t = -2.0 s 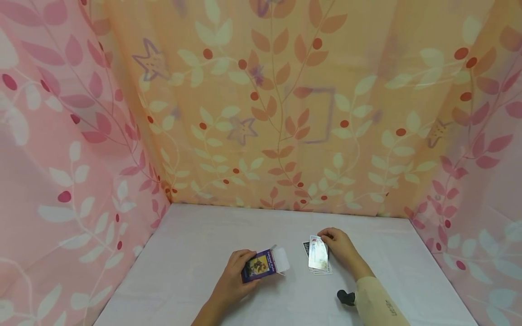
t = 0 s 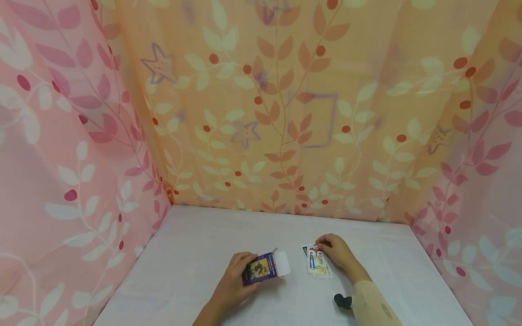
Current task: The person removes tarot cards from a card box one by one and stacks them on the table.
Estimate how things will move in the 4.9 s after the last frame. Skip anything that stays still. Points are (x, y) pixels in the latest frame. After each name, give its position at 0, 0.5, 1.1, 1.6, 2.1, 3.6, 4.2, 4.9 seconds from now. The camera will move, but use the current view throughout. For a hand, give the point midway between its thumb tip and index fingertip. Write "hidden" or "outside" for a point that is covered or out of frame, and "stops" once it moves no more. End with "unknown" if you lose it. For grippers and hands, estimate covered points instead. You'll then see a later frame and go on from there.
right hand: (317, 246) (318, 245) (314, 248) (305, 253) (299, 255) (281, 268) (277, 270) (277, 270)

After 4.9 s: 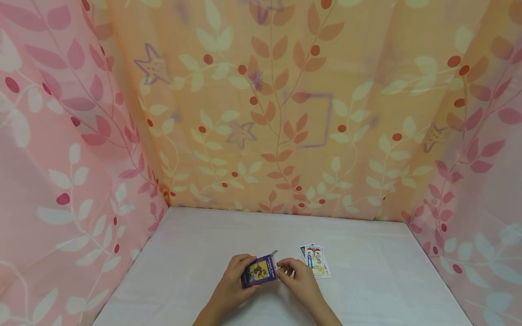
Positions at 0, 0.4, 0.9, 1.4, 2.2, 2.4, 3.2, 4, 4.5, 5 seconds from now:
white tarot card with red-robed figure: hidden hidden (277, 265) (277, 265) (279, 264) (280, 262) (284, 261) (289, 259) (293, 257) (296, 257)
right hand: (275, 271) (276, 270) (278, 269) (280, 266) (288, 262) (290, 261) (297, 257) (305, 252) (310, 250) (313, 248)

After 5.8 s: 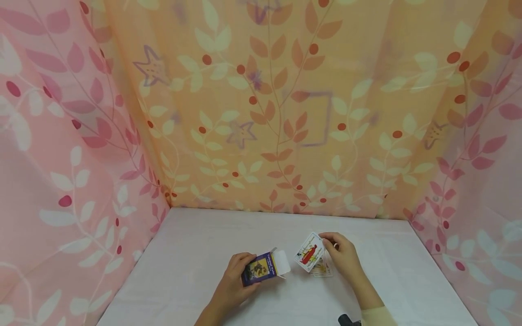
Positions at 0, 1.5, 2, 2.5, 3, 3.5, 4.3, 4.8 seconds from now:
right hand: (321, 240) (319, 243) (318, 245) (318, 243) (317, 242) (310, 249) (293, 261) (284, 266)

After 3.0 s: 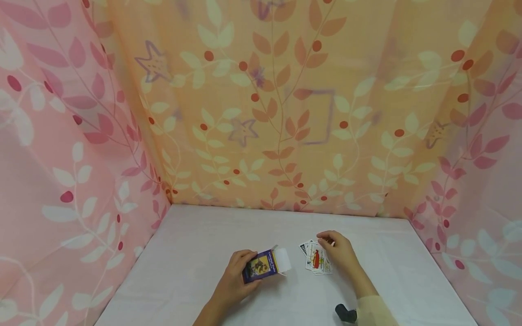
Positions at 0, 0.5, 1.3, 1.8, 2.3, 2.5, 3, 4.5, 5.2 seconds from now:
yellow tarot card with standing figure: hidden hidden hidden hidden hidden hidden (276, 263) (288, 255) (303, 252)
right hand: (318, 240) (311, 247) (294, 259) (285, 264) (280, 268) (279, 268) (277, 269) (302, 252) (317, 241)

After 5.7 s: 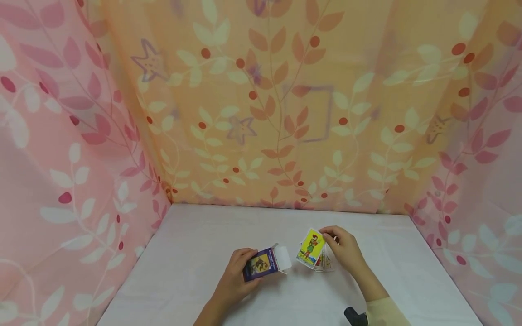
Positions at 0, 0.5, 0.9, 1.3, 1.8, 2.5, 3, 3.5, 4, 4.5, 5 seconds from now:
right hand: (321, 235) (321, 231) (324, 233) (322, 235) (320, 236) (319, 236) (318, 235) (313, 240) (305, 252) (293, 260) (283, 262)

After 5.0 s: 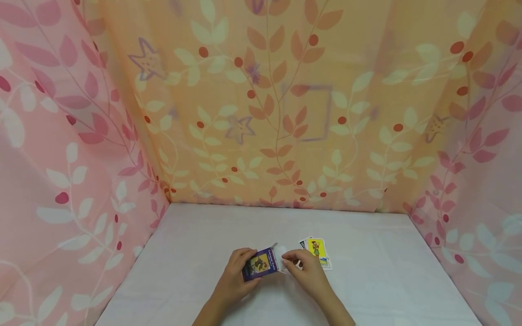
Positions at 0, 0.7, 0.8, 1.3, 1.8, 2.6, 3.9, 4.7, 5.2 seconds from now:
multicolored tarot card: hidden hidden hidden hidden (277, 260) (281, 259) (291, 252) (299, 252) (307, 251)
right hand: (282, 262) (276, 265) (277, 266) (277, 266) (279, 264) (287, 257) (306, 246) (315, 242) (321, 239)

